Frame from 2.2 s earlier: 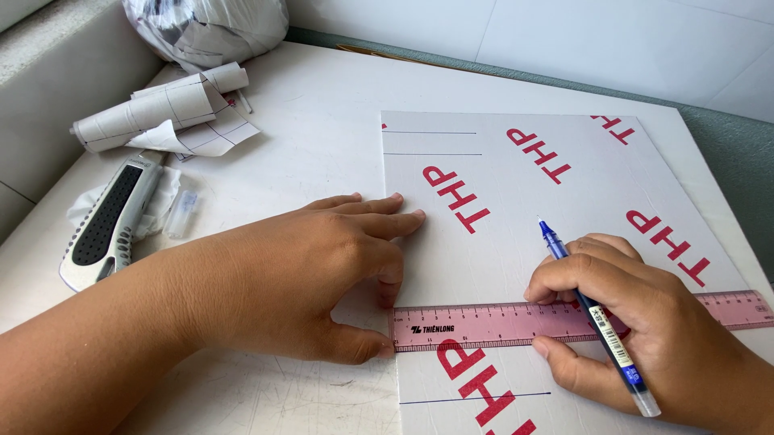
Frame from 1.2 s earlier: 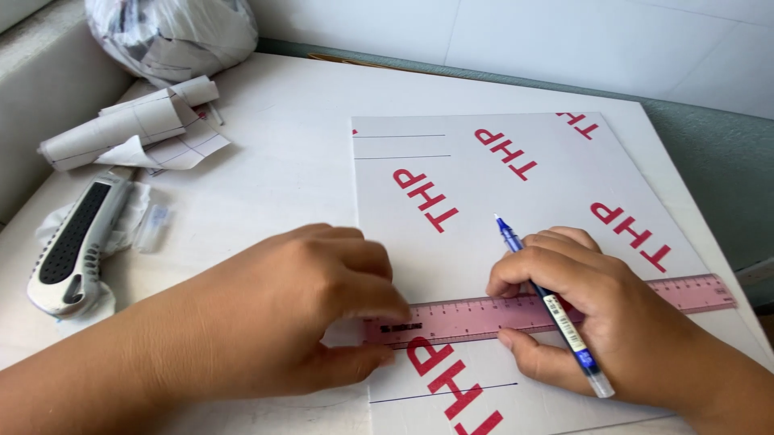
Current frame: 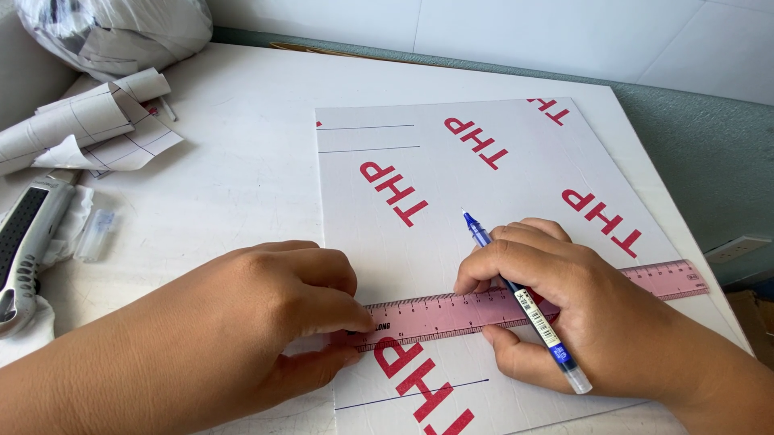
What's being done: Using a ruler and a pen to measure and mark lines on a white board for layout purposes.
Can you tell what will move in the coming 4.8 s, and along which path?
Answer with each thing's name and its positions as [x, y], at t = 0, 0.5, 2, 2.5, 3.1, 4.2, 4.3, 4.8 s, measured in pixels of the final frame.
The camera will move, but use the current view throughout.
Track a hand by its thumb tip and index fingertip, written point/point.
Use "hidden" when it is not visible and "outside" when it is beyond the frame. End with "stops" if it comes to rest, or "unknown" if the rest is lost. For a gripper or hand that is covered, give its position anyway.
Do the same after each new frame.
left hand: [358, 349]/[372, 343] [346, 352]/[341, 353] [301, 325]/[276, 353] [331, 367]/[291, 353] [347, 354]/[307, 353] [331, 356]/[331, 346] [333, 355]/[322, 345] [332, 354]/[323, 356]

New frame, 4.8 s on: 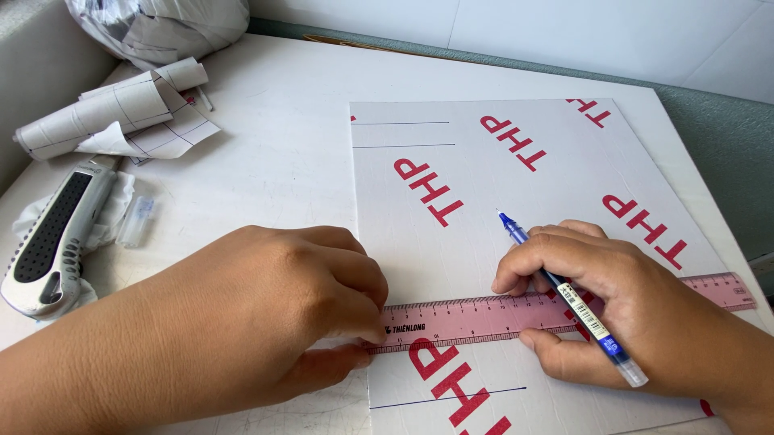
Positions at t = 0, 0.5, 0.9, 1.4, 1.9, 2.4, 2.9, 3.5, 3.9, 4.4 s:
blue pen with barcode label: [570, 297] [572, 297] [571, 297] [571, 297] [573, 297] [571, 299] [571, 301] [567, 321] stops
left hand: [371, 351]/[361, 352] [371, 355]/[370, 349] [369, 352]/[363, 352] [370, 353]/[361, 354] [365, 353]/[356, 355] [370, 355]/[361, 353] [368, 354]/[360, 353] [351, 367]/[333, 361] [320, 374]/[354, 364] [339, 321]/[341, 336]
right hand: [528, 343]/[504, 300] [530, 344]/[504, 298] [530, 344]/[505, 301] [532, 345]/[505, 301] [530, 344]/[505, 301] [525, 345]/[505, 303] [530, 344]/[508, 305] [520, 336]/[495, 315] [502, 346]/[494, 314] [495, 347]/[498, 316]

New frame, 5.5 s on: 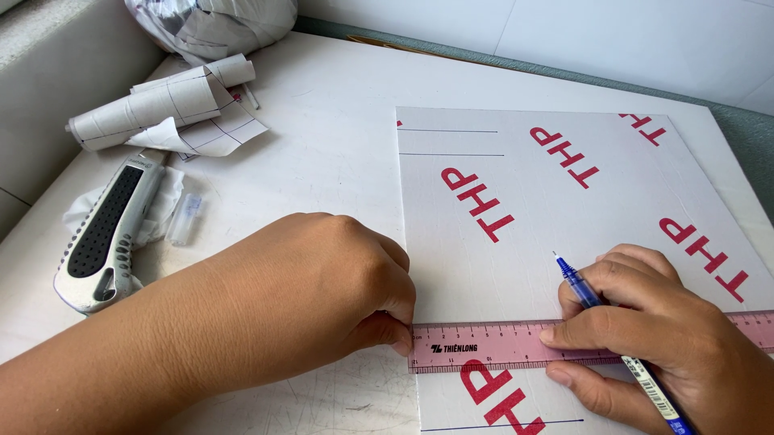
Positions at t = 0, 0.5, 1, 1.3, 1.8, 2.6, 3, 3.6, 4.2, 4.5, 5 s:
blue pen with barcode label: [626, 354] [626, 354] [634, 352] [638, 344] [634, 343] [635, 353] [645, 370] [639, 355] [676, 353] [647, 323] [643, 318]
pink transparent ruler: [616, 338] [616, 340] [624, 342] [628, 342] [630, 342] [646, 351] [629, 342] [612, 327] [635, 327] [640, 331] [639, 342]
left hand: [406, 339]/[389, 339] [393, 343]/[406, 337] [427, 369]/[374, 382] [418, 376]/[429, 365] [436, 367]/[469, 347] [430, 359]/[475, 364] [441, 358]/[462, 358] [430, 341]/[463, 350] [438, 347]/[466, 354] [456, 350]/[467, 350] [460, 353]/[538, 342]
right hand: [547, 373]/[548, 338] [548, 375]/[547, 343] [592, 363]/[545, 338] [605, 355]/[555, 336] [603, 353]/[560, 342] [597, 357]/[560, 345] [584, 344]/[560, 338] [576, 321]/[556, 341] [617, 319]/[586, 325] [593, 356]/[564, 294] [591, 368]/[564, 291]

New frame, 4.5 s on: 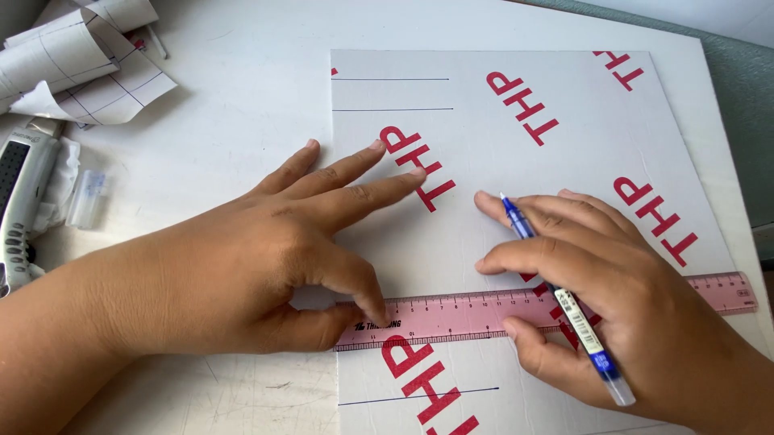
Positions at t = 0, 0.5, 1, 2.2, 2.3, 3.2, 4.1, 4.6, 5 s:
blue pen with barcode label: [564, 297] [562, 291] [561, 293] [614, 244] [610, 244] [607, 244] [591, 242] [597, 241] [585, 250]
pink transparent ruler: [550, 309] [552, 317] [553, 323] [550, 328] [551, 330] [549, 327] [548, 326] [550, 325] [544, 317]
left hand: [363, 332]/[381, 328] [375, 330]/[453, 318] [418, 329]/[471, 320] [404, 330]/[466, 323] [401, 327]/[464, 324] [403, 326]/[465, 323] [405, 323]/[466, 320] [404, 325]/[466, 321] [410, 328]/[464, 318]
right hand: [511, 326]/[486, 268] [510, 336]/[486, 266] [501, 337]/[481, 261] [505, 264]/[521, 290] [505, 264]/[520, 290] [506, 263]/[519, 292] [497, 264]/[515, 295] [503, 261]/[520, 293] [498, 267]/[514, 294]

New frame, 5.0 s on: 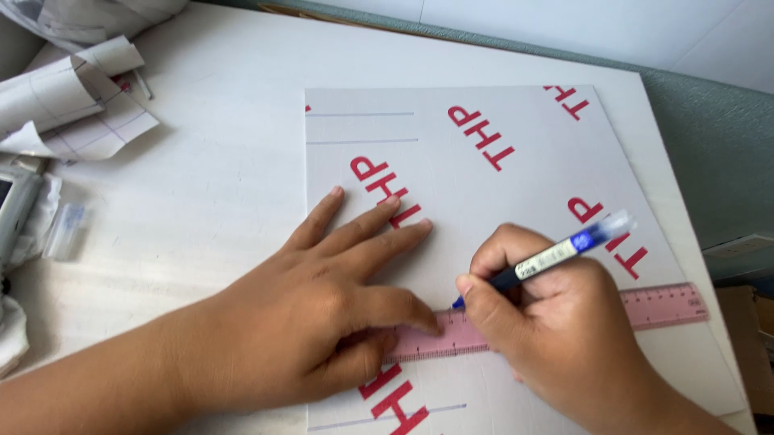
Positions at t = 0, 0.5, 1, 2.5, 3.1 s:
blue pen with barcode label: [542, 261] [540, 272] [545, 254] [527, 329] [527, 334]
pink transparent ruler: [508, 325] [506, 314] [509, 323] [519, 355] [517, 344]
left hand: [383, 342]/[434, 330] [387, 329]/[438, 324] [379, 343]/[430, 331] [383, 409]/[429, 345] [434, 409]/[407, 364]
right hand: [465, 281]/[482, 306] [466, 286]/[481, 308] [475, 274]/[490, 301] [477, 393]/[459, 307] [476, 393]/[460, 311]

